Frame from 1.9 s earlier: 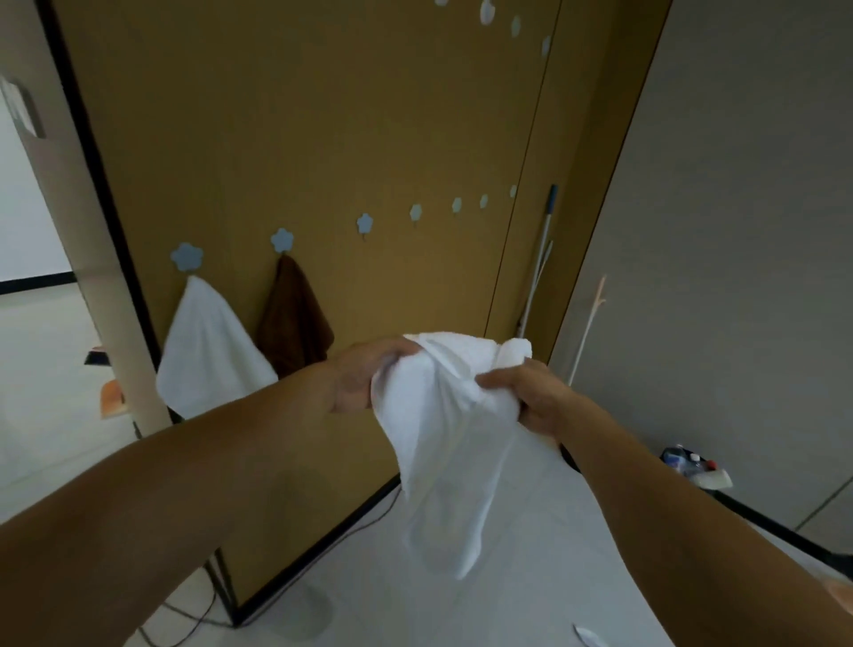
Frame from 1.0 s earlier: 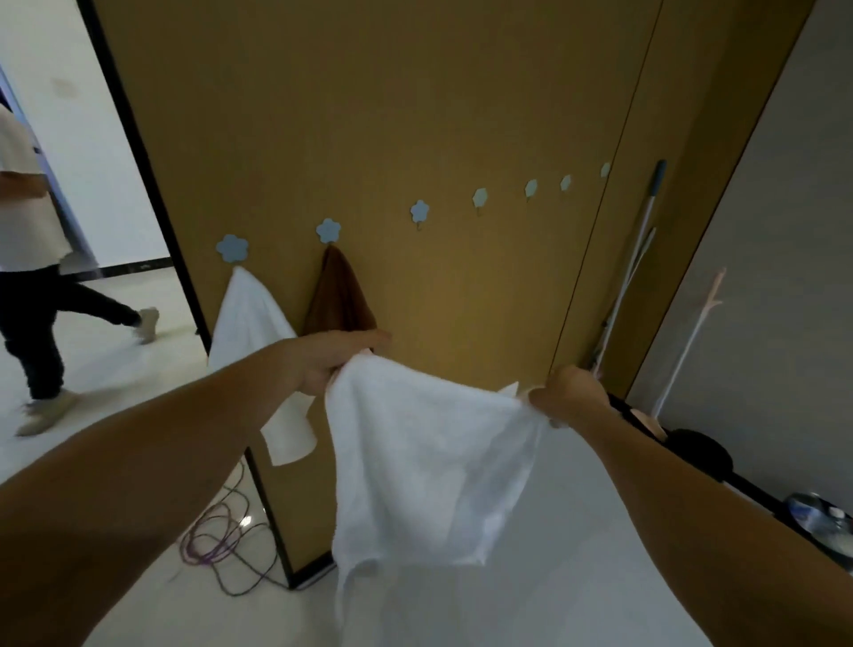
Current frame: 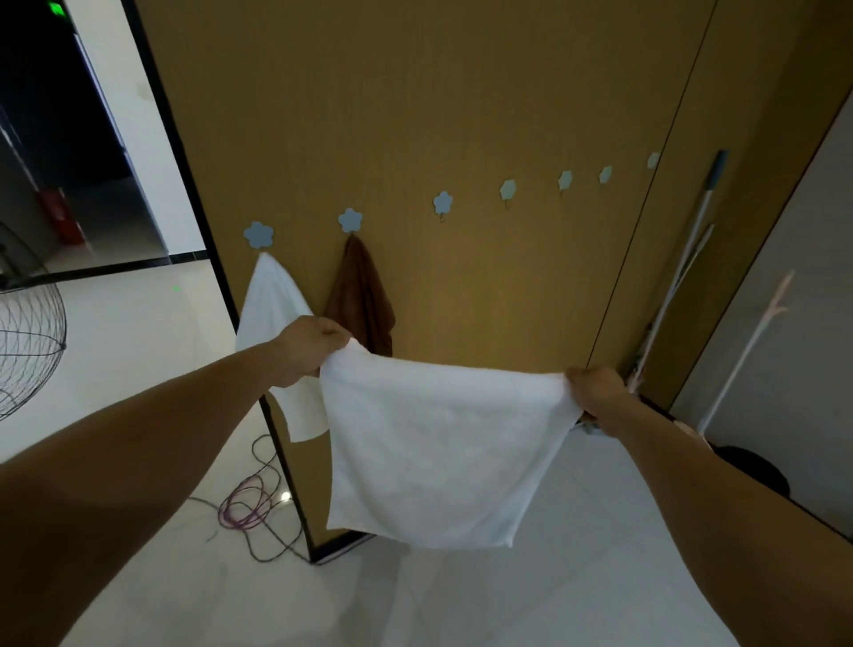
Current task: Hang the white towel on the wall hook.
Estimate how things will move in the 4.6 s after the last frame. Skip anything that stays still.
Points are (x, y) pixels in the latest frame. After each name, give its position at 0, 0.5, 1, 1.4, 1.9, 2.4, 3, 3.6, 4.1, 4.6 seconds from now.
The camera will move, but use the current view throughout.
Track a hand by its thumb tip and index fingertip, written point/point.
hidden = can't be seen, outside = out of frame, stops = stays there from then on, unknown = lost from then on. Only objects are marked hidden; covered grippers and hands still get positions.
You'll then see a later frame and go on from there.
white towel: (433, 447) (429, 440) (417, 441) (400, 438) (344, 370) (246, 238) (191, 50) (197, 29) (191, 35) (218, 64)
left hand: (345, 331)/(351, 336) (341, 334)/(331, 340) (328, 367)/(318, 365) (310, 372)/(294, 372) (218, 235)/(213, 234) (215, 90)/(195, 116) outside outside outside outside
right hand: (569, 366)/(569, 387) (548, 381)/(549, 385) (508, 365)/(509, 359) (481, 338)/(504, 337) (377, 244)/(388, 235) (268, 77)/(285, 91) outside outside outside outside

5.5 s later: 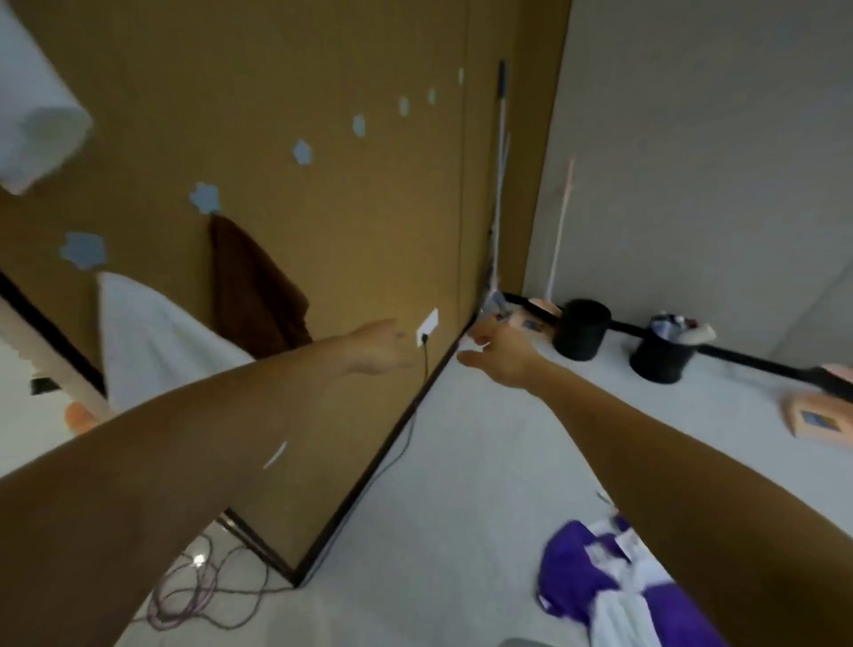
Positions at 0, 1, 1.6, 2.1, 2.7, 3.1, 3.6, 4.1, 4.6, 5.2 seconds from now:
white towel: (621, 619) (621, 619) (621, 619) (651, 632) (708, 466) (733, 376) (806, 302) (714, 334) (570, 348) (537, 382)
left hand: (417, 357)/(405, 338) (662, 544)/(645, 528) (612, 593)/(607, 590) (625, 595)/(619, 578) (687, 433)/(681, 430) (697, 318)/(688, 322) (796, 172)/(786, 181) (691, 296)/(662, 291) (530, 269)/(519, 262) (442, 256)/(440, 256)
right hand: (455, 355)/(468, 336) (731, 588)/(736, 589) (639, 605)/(639, 594) (641, 599)/(646, 602) (704, 436)/(723, 441) (761, 365)/(773, 369) (749, 249)/(752, 220) (716, 121)/(678, 144) (563, 246)/(557, 261) (601, 260)/(590, 270)

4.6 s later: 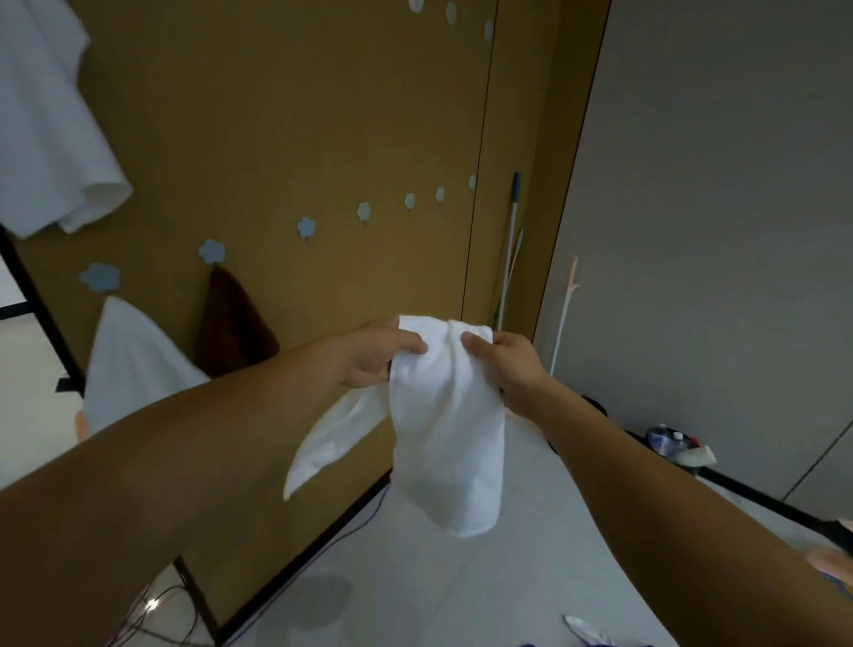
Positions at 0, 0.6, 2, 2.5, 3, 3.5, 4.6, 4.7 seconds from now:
white towel: (444, 424) (414, 450) (449, 399) (450, 399) (409, 354) (306, 307) (175, 71) (173, 74)
left hand: (428, 350)/(430, 343) (357, 327)/(352, 327) (331, 330)/(333, 323) (333, 339)/(319, 335) (284, 280)/(292, 295) (239, 169)/(232, 183) outside outside
right hand: (461, 336)/(463, 348) (511, 354)/(505, 362) (527, 331)/(524, 326) (502, 314)/(517, 319) (464, 259)/(468, 260) (329, 195)/(351, 206) outside outside

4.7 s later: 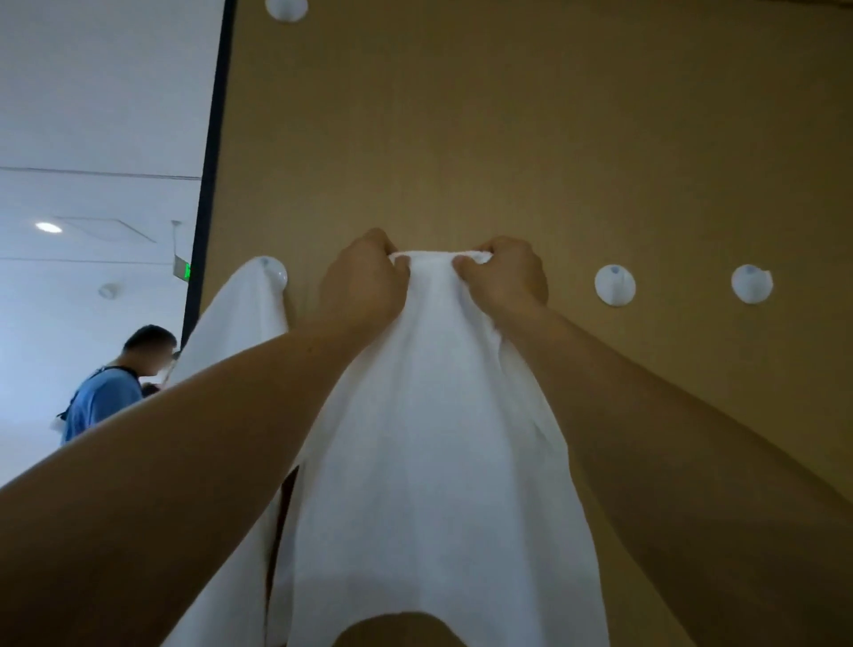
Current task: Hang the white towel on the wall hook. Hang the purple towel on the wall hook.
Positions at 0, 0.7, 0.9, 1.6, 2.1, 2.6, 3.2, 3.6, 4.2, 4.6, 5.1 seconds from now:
white towel: (437, 454) (451, 524) (455, 534) (418, 591) hidden hidden hidden hidden hidden hidden hidden
left hand: (399, 248)/(392, 255) (428, 307)/(417, 338) (433, 295)/(432, 333) (426, 398)/(412, 402) outside unknown
right hand: (459, 251)/(471, 253) (450, 309)/(438, 318) (455, 307)/(448, 340) (467, 410)/(487, 383) outside unknown

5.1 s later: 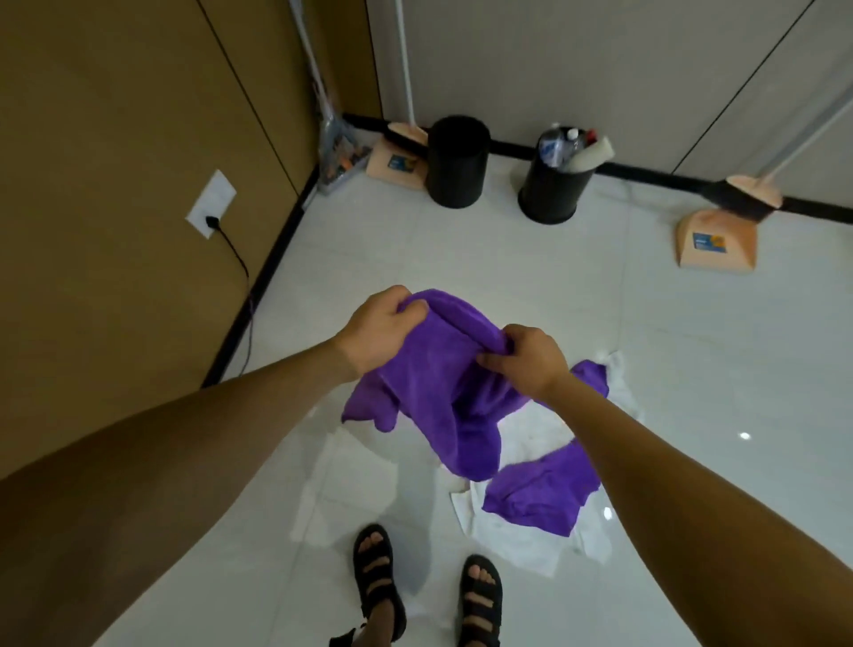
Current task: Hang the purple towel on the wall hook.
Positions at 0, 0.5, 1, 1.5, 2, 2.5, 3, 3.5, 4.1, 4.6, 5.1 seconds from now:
purple towel: (437, 380) (503, 318) (278, 486) (31, 213) (309, 458) (240, 321) (252, 396) (213, 486) (221, 469) (168, 460) (146, 385)
left hand: (427, 304)/(415, 323) (372, 145)/(388, 91) outside unknown
right hand: (477, 359)/(499, 357) (495, 238)/(460, 284) (328, 116)/(336, 165) unknown

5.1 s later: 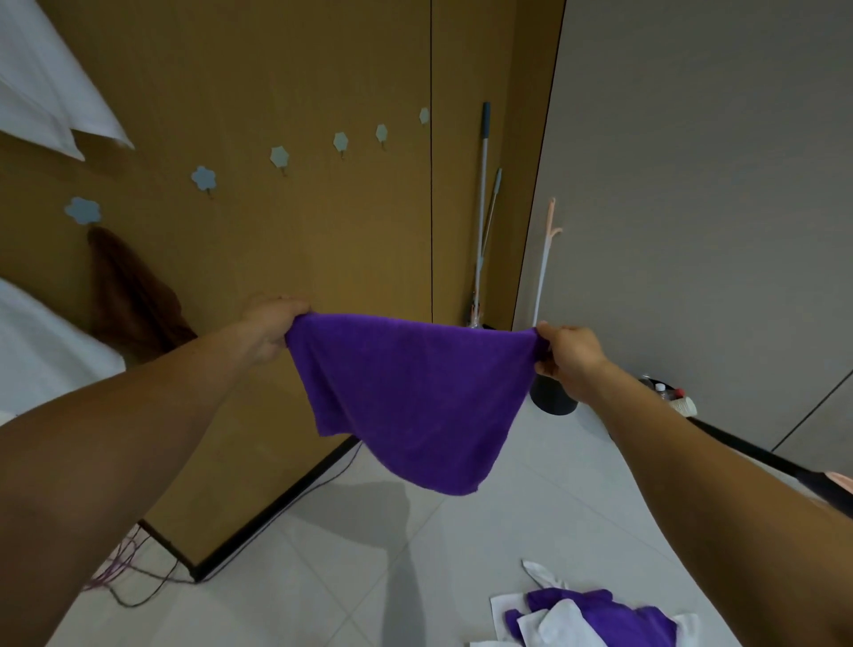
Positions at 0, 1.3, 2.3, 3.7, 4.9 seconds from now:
purple towel: (420, 394) (295, 337) (242, 256) (242, 258) (238, 265)
left hand: (311, 312)/(309, 309) (224, 283)/(200, 299) (197, 191)/(196, 202) (214, 215)/(210, 205) (256, 336)/(254, 342)
right hand: (538, 325)/(535, 337) (363, 265)/(382, 273) (230, 190)/(243, 199) (232, 220)/(214, 206) (299, 327)/(308, 327)

